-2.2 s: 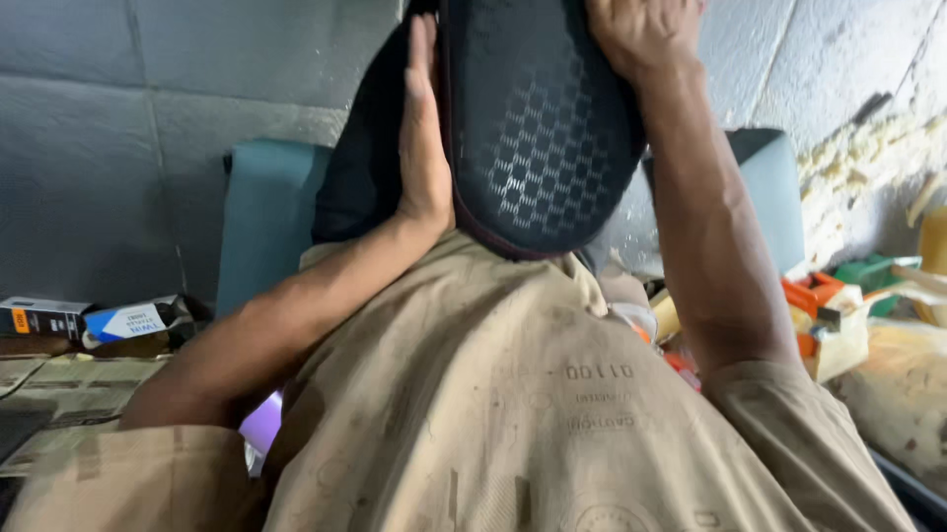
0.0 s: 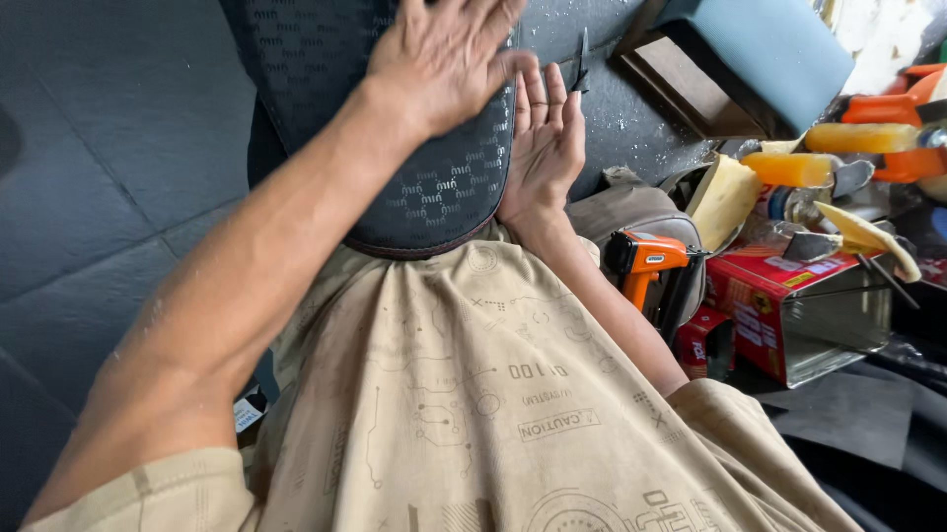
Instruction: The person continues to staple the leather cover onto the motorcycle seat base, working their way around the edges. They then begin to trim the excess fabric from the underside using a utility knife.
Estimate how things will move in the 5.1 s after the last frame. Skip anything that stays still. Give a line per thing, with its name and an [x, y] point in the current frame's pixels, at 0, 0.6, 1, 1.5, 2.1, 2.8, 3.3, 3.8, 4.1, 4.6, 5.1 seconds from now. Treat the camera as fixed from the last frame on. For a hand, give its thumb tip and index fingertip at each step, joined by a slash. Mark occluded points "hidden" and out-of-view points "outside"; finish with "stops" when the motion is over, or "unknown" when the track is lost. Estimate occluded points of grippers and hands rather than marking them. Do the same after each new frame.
motorcycle seat with black cover: [388, 96] outside outside outside outside outside outside outside outside outside outside
left hand: [537, 73]/outside [424, 191]/[426, 106] outside outside outside outside outside outside outside outside [565, 104]/[578, 16]
right hand: [583, 104]/[552, 75] [436, 163]/[406, 91] outside outside outside outside outside outside outside outside [580, 87]/[564, 46]

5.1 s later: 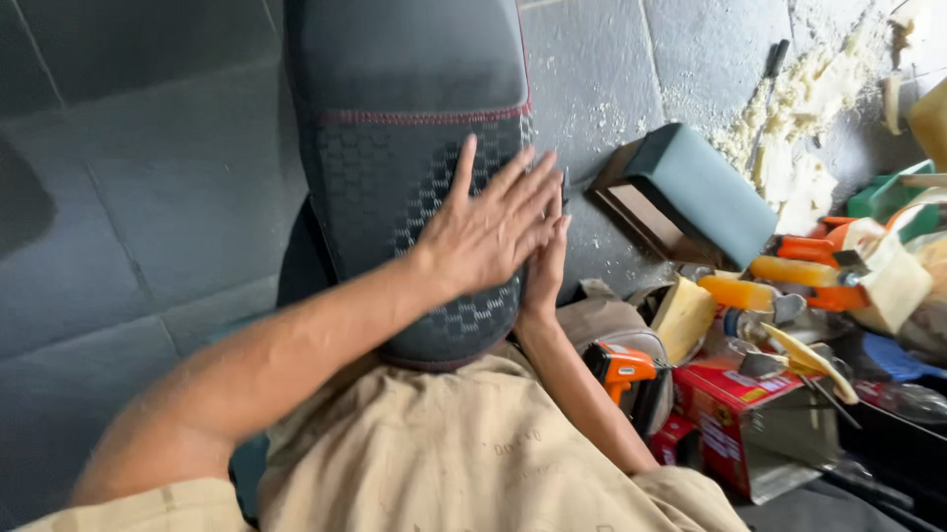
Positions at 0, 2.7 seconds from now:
motorcycle seat with black cover: [419, 148] [428, 192]
right hand: [566, 229]/[553, 193] [588, 105]/[578, 112]

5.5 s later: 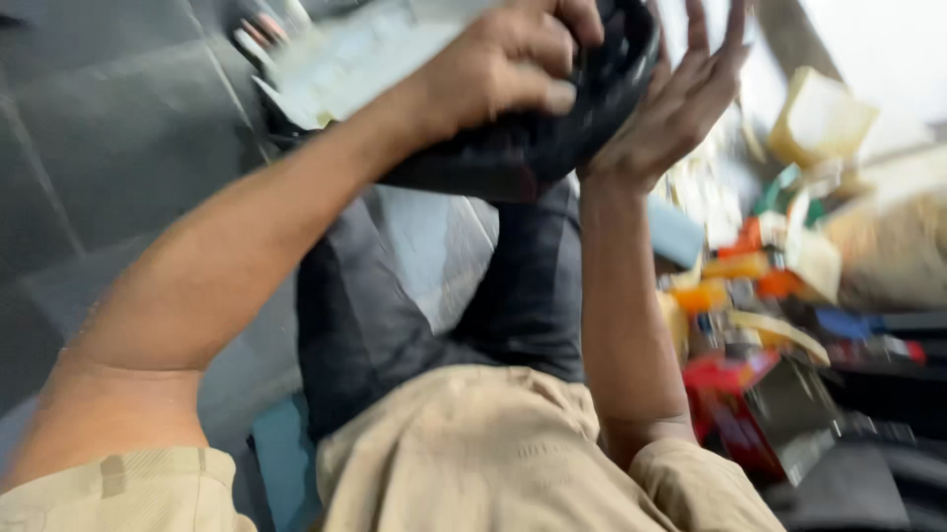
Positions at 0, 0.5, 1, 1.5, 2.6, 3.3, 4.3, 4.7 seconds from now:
motorcycle seat with black cover: [436, 81] [444, 236] [420, 225] [439, 245] [453, 241] stops
orange pneumatic staple gun: [625, 430] [625, 430] [627, 416] [633, 328] [594, 299] [585, 303] [656, 323] [648, 318]
left hand: [571, 113]/[552, 102] [541, 300]/[529, 300] [529, 293]/[524, 298] [531, 288]/[531, 297] [529, 282]/[532, 291] [527, 282]/[532, 291] [529, 284]/[521, 277] [538, 285]/[531, 284]
right hand: [740, 83]/[743, 23] [641, 363]/[649, 346] [613, 413]/[646, 369] [581, 300]/[602, 327] [540, 276]/[561, 303] [539, 284]/[557, 311] [635, 316]/[631, 325] [637, 316]/[628, 323]

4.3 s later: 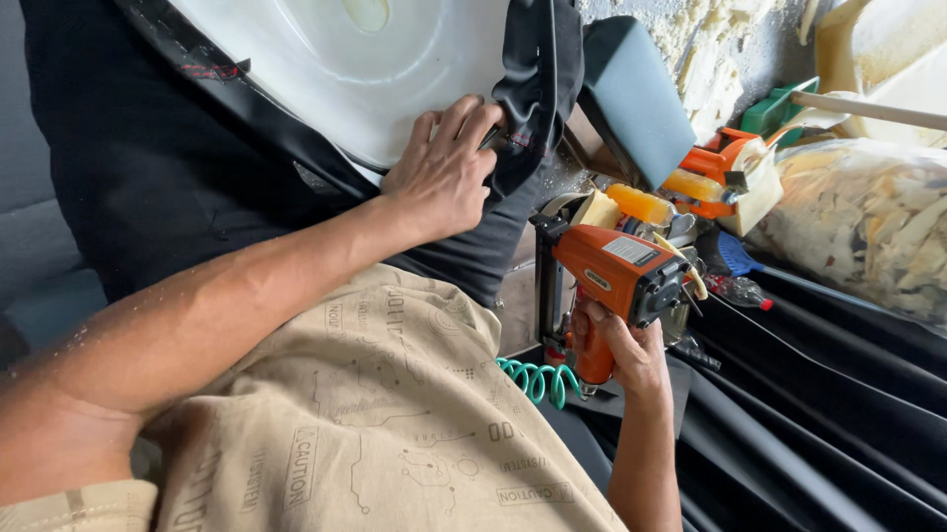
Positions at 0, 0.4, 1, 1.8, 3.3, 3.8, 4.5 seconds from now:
motorcycle seat with black cover: [363, 74] [373, 78] [388, 91] [375, 59] [349, 32] [444, 429] [533, 466]
orange pneumatic staple gun: [607, 288] [602, 279] [586, 240] [561, 215] [545, 376] stops
left hand: [478, 196]/[470, 180] [489, 200]/[480, 193] [484, 168]/[497, 175] [495, 169]/[492, 169] outside [449, 466]/[309, 472] [537, 342]/[506, 366]
right hand: [596, 314]/[584, 316] [596, 312]/[581, 304] [574, 277]/[593, 321] [548, 246]/[564, 289] [614, 146]/[612, 96] [910, 182]/[810, 9] [652, 459]/[709, 388]

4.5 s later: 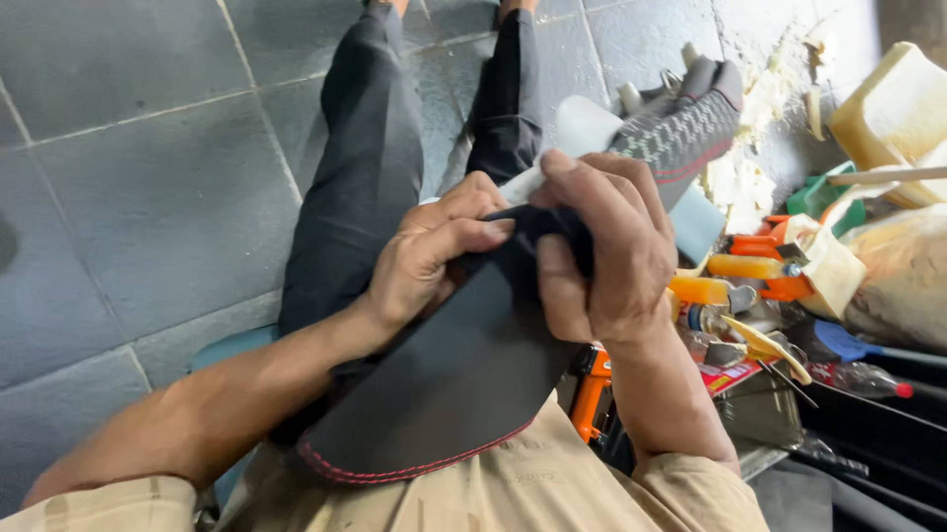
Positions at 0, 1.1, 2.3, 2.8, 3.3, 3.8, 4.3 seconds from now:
motorcycle seat with black cover: [503, 303] [415, 153] [417, 204] [430, 209] [438, 208] [448, 204] [445, 204]
orange pneumatic staple gun: [592, 392] hidden [620, 286] [572, 231] [581, 246] [570, 255] [558, 266]
left hand: [503, 240]/[489, 263] [503, 204]/[471, 207] [497, 248]/[486, 257] [496, 247]/[489, 259] [495, 245]/[488, 258] [504, 253]/[494, 259] [506, 247]/[493, 257]
right hand: [549, 245]/[545, 173] [662, 122]/[653, 110] [608, 308]/[621, 341] [566, 255]/[586, 279] [573, 273]/[599, 310] [560, 277]/[583, 315] [546, 287]/[563, 325]

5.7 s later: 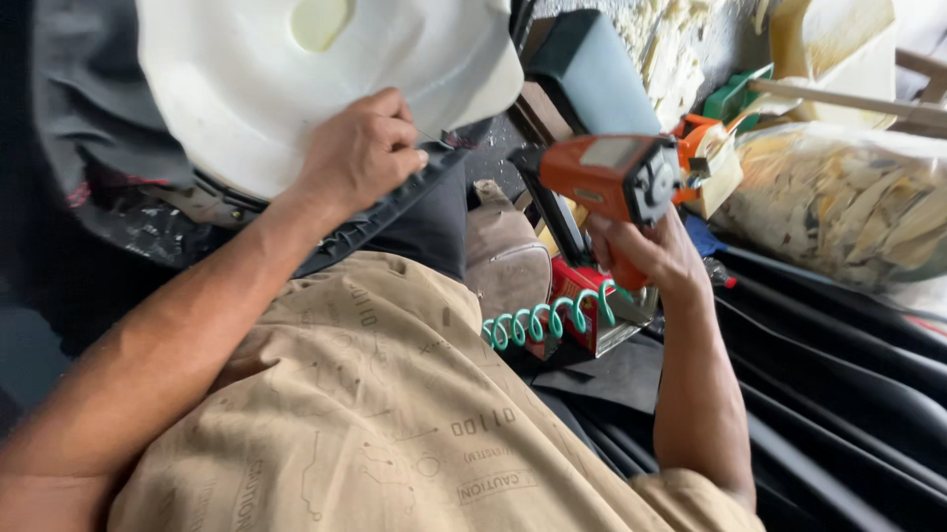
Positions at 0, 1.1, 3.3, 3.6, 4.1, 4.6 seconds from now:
motorcycle seat with black cover: [289, 96] [313, 82] [416, 87] [647, 222] [608, 297] [656, 293]
orange pneumatic staple gun: [607, 192] [583, 216] [625, 346] stops
left hand: [428, 162]/[404, 176] [428, 162]/[406, 176] [437, 267]/[466, 231] [482, 324]/[478, 228] [789, 195]/[710, 242] [740, 208]/[727, 207]
right hand: [597, 227]/[606, 261] [568, 243]/[567, 282] unknown

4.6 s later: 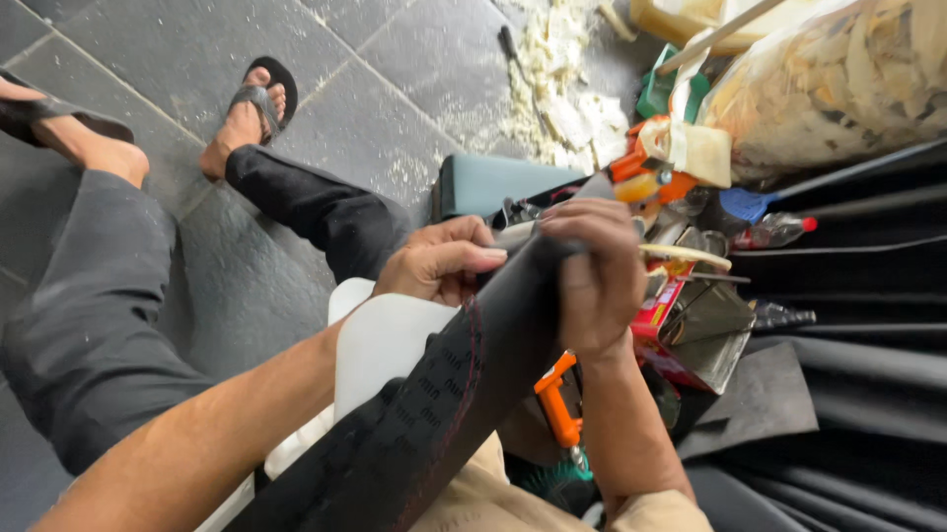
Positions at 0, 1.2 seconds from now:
motorcycle seat with black cover: [444, 377] [428, 350]
left hand: [501, 261]/[498, 265] [456, 297]/[452, 297]
right hand: [586, 250]/[557, 214] [545, 389]/[540, 367]

